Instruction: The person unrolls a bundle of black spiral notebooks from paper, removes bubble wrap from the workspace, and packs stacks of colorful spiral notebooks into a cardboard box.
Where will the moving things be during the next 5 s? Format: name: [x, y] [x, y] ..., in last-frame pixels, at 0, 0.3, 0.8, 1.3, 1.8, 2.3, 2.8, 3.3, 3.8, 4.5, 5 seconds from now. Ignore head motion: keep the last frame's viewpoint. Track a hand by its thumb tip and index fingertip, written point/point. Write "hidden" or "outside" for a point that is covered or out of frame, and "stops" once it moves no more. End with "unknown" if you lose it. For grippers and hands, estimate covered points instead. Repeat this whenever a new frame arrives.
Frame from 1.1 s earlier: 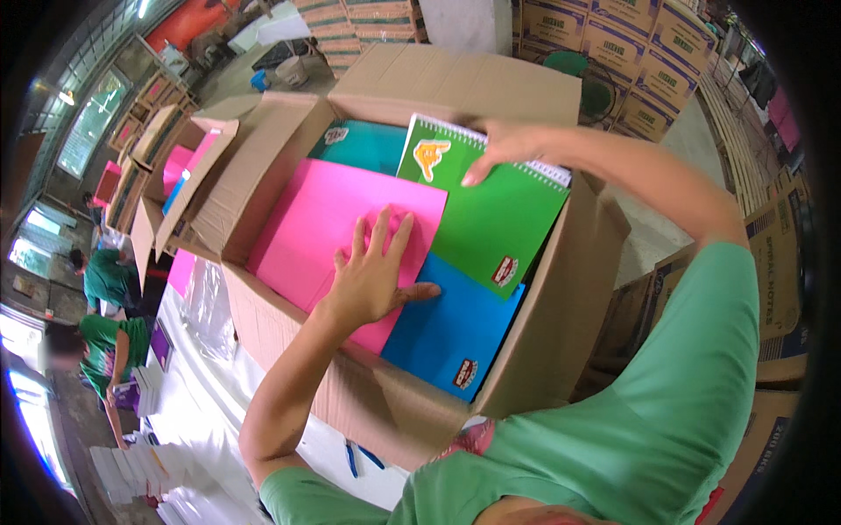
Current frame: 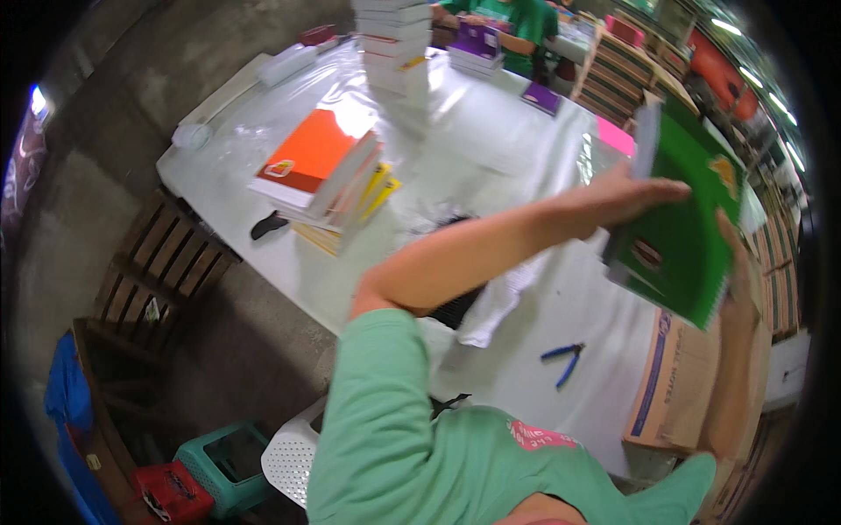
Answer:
stack of green spiral notebooks: [677, 213] [383, 95] [316, 142] [316, 143] [314, 132] stops
left hand: [679, 196]/[661, 188] [347, 61]/[362, 76] [243, 181]/[261, 167] [254, 172]/[273, 164] [335, 195]/[310, 171] [681, 478]/[712, 464] [685, 469]/[700, 466] [692, 463]/[706, 460] [690, 462]/[705, 459] [689, 463]/[708, 459] [697, 462]/[730, 428]
right hand: [722, 212]/[702, 204] [422, 55]/[407, 71] [331, 115]/[339, 134] [334, 110]/[343, 129] [658, 186]/[645, 174] [736, 403]/[729, 408] [721, 393]/[699, 405] [716, 398]/[700, 403] [724, 400]/[714, 400] [723, 409]/[728, 405] unknown

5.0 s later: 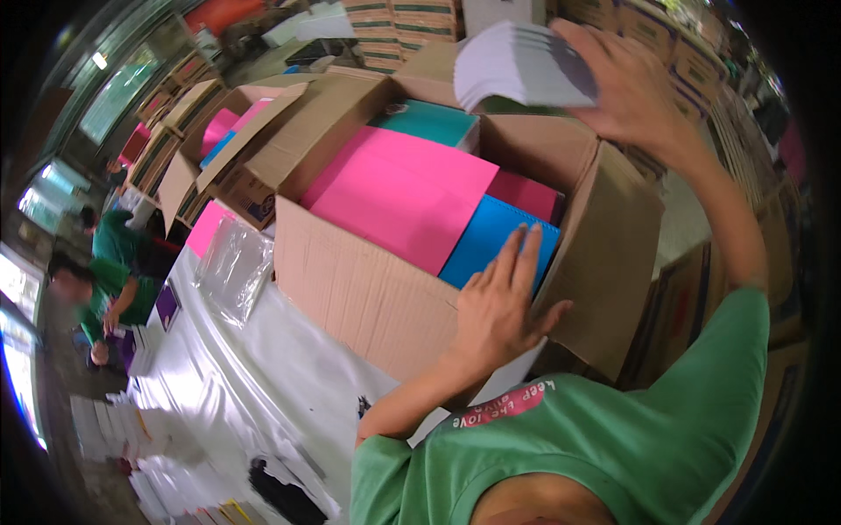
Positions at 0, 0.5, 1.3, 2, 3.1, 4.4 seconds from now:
stack of green spiral notebooks: [528, 68] [352, 211] outside outside outside hidden
bundle of black spiral coils in white paper: [285, 495] [285, 495] [285, 495] [285, 495] [300, 462] outside
blue-handled pliers: [364, 408] [364, 408] [364, 408] [364, 408] [416, 378] [474, 500]
large cardboard box of notebooks: [434, 223] [434, 223] [434, 223] [434, 223] [434, 223] [439, 196]
left hand: [561, 304]/[531, 228] [456, 370]/[204, 296] outside outside [311, 468]/[284, 456] [532, 430]/[570, 412]
right hand: [572, 96]/[554, 25] [550, 240]/[617, 122] outside outside/[158, 516] [417, 391]/[411, 375] [488, 297]/[488, 251]

